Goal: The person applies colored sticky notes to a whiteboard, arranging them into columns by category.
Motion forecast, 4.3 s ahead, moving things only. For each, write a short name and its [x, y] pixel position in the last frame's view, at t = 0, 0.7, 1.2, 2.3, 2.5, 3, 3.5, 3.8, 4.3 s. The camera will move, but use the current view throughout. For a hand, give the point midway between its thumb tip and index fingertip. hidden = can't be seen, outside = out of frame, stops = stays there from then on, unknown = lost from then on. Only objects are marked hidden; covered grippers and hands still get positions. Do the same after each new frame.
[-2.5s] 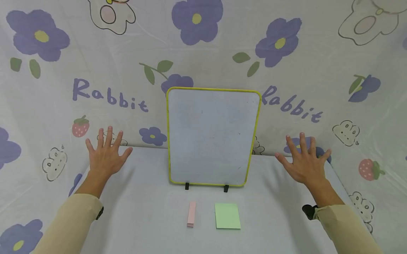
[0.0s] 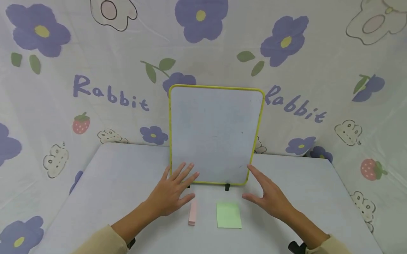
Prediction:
left hand: [201, 179] [215, 203] [219, 211] unknown
right hand: [245, 175] [234, 199] [233, 206] [236, 213] [236, 213] [235, 214] [236, 210] [236, 208] [236, 205]

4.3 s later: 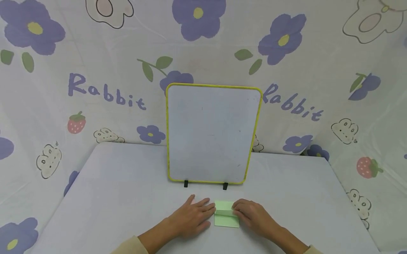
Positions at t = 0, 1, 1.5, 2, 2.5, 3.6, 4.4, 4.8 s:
green square sticky note: [226, 210] [226, 208] [227, 206] [228, 203] [227, 199] [227, 176] [226, 158] [229, 144]
right hand: [234, 204] [235, 201] [234, 200] [236, 197] [237, 193] [238, 175] [240, 158] [242, 146]

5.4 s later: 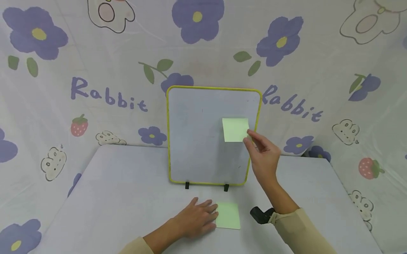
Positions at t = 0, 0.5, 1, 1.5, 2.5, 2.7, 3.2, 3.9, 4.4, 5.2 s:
green square sticky note: [236, 130] [236, 127] [234, 128] [234, 128] [232, 127] [228, 127] [227, 127] [232, 125] stops
left hand: [220, 211] [219, 213] [221, 181] [216, 132] [220, 129] stops
right hand: [246, 135] [246, 133] [244, 134] [243, 133] [238, 131] [232, 131] [231, 128] [243, 129] [247, 131] [247, 131]

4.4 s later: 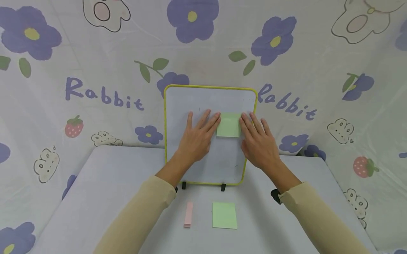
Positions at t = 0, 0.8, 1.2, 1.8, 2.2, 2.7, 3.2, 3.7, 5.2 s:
green square sticky note: [225, 215] [225, 215] [225, 215] [225, 215] [225, 215] [225, 215] [225, 215] [227, 212] [227, 206]
right hand: [243, 129] [242, 129] [242, 136] [239, 166] [235, 185] [231, 202] [230, 207] [231, 209] [234, 196]

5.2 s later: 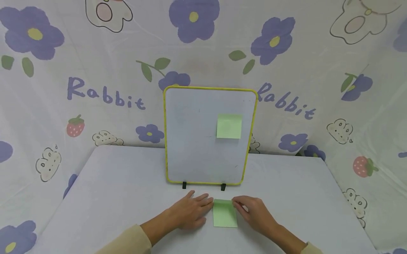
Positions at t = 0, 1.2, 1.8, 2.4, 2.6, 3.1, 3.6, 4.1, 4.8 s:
green square sticky note: [225, 203] [233, 164] [229, 154] stops
right hand: [233, 196] [243, 162] [238, 155] [238, 156] [236, 155] [234, 157] stops

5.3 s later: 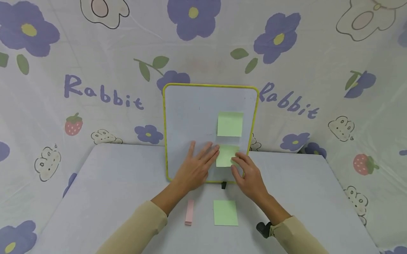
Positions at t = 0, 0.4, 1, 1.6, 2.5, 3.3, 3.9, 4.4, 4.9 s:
right hand: [233, 159] [229, 159] [226, 157] [235, 155] [240, 156] [240, 158] [222, 173] [206, 196] [197, 205]

